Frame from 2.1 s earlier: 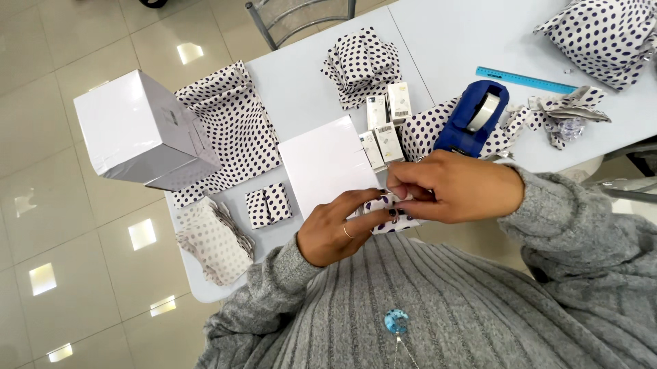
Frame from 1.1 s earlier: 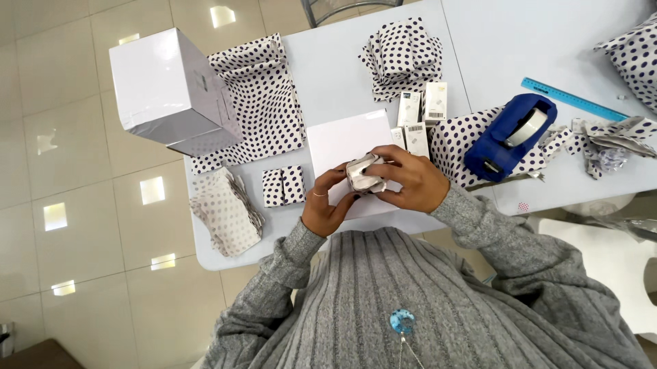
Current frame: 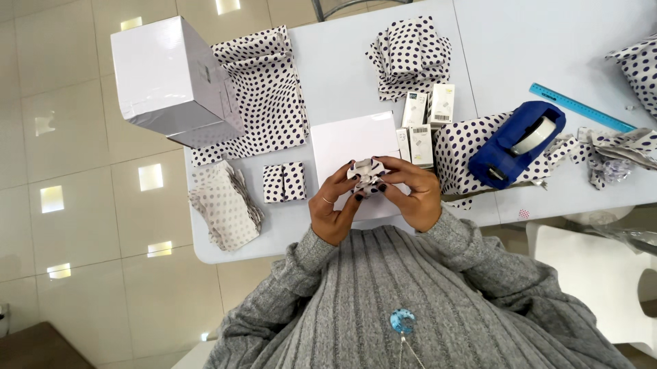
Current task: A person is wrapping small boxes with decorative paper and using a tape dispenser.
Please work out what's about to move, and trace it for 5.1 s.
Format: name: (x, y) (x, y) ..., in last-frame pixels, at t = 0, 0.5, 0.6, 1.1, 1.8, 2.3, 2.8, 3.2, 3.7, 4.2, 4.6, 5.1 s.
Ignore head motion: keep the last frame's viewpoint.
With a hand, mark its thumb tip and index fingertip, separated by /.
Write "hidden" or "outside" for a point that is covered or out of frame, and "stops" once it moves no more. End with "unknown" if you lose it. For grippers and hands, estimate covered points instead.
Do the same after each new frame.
left hand: (361, 192)/(358, 180) (366, 181)/(362, 165) (364, 179)/(362, 167) (365, 186)/(364, 182) (370, 189)/(364, 182) (370, 190)/(361, 182) stops
right hand: (380, 184)/(381, 179) (375, 168)/(367, 155) (373, 170)/(368, 163) (370, 193)/(374, 182) (500, 159)/(504, 153) (512, 176)/(508, 176) (517, 172)/(514, 176) (496, 178)/(495, 183) (485, 182)/(483, 183) (486, 181)/(485, 181) (484, 181)/(485, 180) (487, 185)/(478, 187)

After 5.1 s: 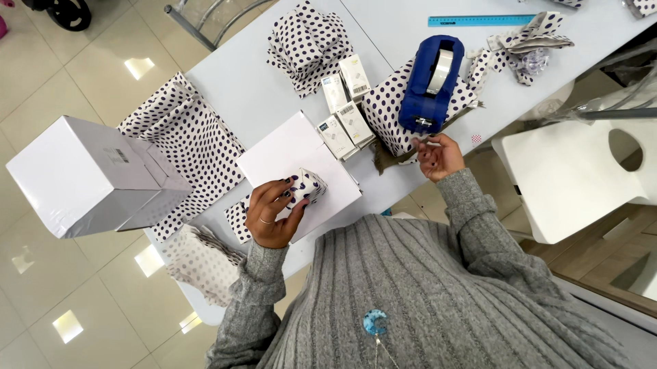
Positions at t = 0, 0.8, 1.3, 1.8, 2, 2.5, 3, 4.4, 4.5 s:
left hand: (306, 198)/(292, 196) (306, 198)/(292, 198) (306, 198)/(292, 197) (305, 197)/(291, 197) (307, 197)/(291, 196) (305, 197)/(291, 196) (307, 198)/(294, 196) (321, 203)/(319, 202) (322, 204)/(320, 202)
right hand: (425, 136)/(419, 141) (421, 135)/(420, 137) (421, 132)/(422, 134) (419, 132)/(421, 133) (419, 133)/(421, 133) (426, 140)/(419, 141) (427, 127)/(425, 133) (329, 199)/(325, 199) (328, 197)/(323, 198)

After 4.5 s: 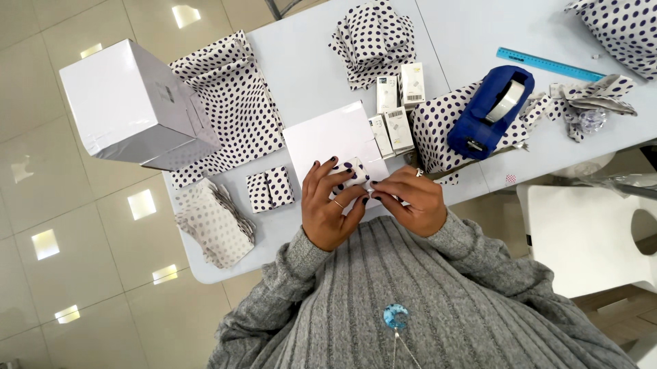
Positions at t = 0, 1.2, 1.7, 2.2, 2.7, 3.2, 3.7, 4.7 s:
small box wrapped in polka-dot paper: (351, 175) (344, 179) (346, 174) (340, 171) (236, 185) (255, 188) stops
small white box with barcode: (398, 130) (398, 130) (398, 130) (398, 130) (398, 130) (398, 130) (401, 128) (399, 108)
sheet of polka-dot wrapping paper: (214, 223) (214, 223) (214, 223) (214, 223) (214, 223) (214, 223) (205, 213) (324, 160)
left hand: (364, 193)/(362, 191) (351, 187)/(338, 191) (348, 186)/(351, 186) (343, 185)/(310, 164) (264, 194)/(220, 175) (250, 196)/(228, 189) (212, 226)/(208, 230) (305, 189)/(292, 174)
right hand: (376, 188)/(371, 188) (349, 166)/(346, 168) (353, 164)/(350, 155) (363, 163)/(354, 154) (331, 200)/(324, 180) (337, 207)/(333, 194) (394, 155)/(403, 137) (389, 125)/(402, 110)

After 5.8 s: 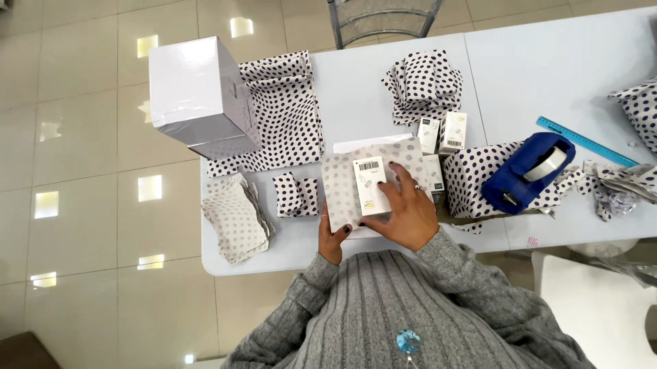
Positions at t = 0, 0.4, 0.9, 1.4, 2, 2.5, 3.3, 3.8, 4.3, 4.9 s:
small white box with barcode: (372, 184) (372, 179) (375, 181) (377, 180) (376, 179) (376, 179) (382, 169) hidden hidden hidden
sheet of polka-dot wrapping paper: (375, 179) (376, 178) (393, 172) (386, 174) (384, 176) (381, 177) (375, 179) (376, 179) (382, 182) (385, 182)
left hand: (357, 224)/(330, 194) (345, 197)/(337, 181) (362, 199)/(360, 166) (366, 199)/(371, 171) (370, 192)/(371, 160) (372, 191)/(373, 161) (385, 188)/(371, 157) (374, 180)/(377, 159) (377, 182)/(381, 164) (380, 182)/(385, 164)
right hand: (362, 217)/(382, 186) (365, 210)/(363, 193) (374, 211)/(372, 190) (392, 211)/(386, 183) (399, 203)/(385, 181) (384, 191)/(379, 171) (396, 191)/(399, 194) (388, 223)/(386, 208) (515, 199)/(514, 199) (503, 207)/(500, 206)

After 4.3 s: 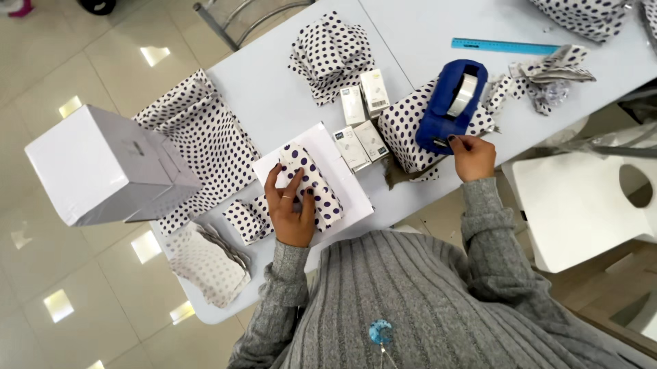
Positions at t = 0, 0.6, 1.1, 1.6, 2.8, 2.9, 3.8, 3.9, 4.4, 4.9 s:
left hand: (306, 188)/(302, 170) (309, 186)/(306, 167) (309, 185)/(304, 166) (308, 185)/(304, 166) (329, 194)/(295, 161) (330, 196)/(294, 161) (327, 198)/(290, 165) (329, 196)/(290, 165) (327, 201)/(290, 165) (307, 224)/(285, 195)
right hand: (453, 138)/(453, 137) (444, 151)/(441, 151) (440, 152)/(439, 151) (440, 152)/(439, 150) (359, 168)/(367, 134) (330, 179)/(324, 150) (312, 184)/(306, 179) (312, 182)/(304, 180) (326, 188)/(321, 180) (336, 189)/(316, 185)

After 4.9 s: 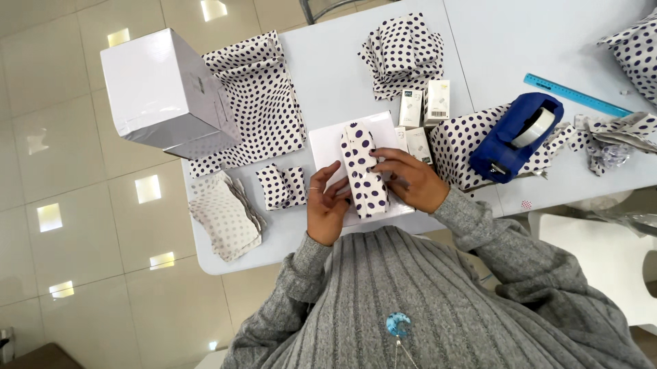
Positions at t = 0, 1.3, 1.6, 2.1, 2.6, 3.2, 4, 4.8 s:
sheet of polka-dot wrapping paper: (363, 171) (369, 200) (376, 200) (377, 197) (395, 197) (410, 193) (410, 197) (404, 195)
left hand: (345, 204)/(335, 170) (365, 215)/(373, 221) (367, 220)/(376, 223) (372, 214)/(378, 220) (378, 211)/(387, 210) (397, 209)/(404, 207) (396, 211)/(401, 208) (392, 210)/(400, 207)
right hand: (388, 177)/(371, 168) (391, 213)/(379, 214) (396, 216)/(390, 221) (402, 217)/(387, 222) (412, 215)/(410, 174) (508, 165)/(506, 162) (467, 180)/(463, 188) (459, 176)/(460, 168)

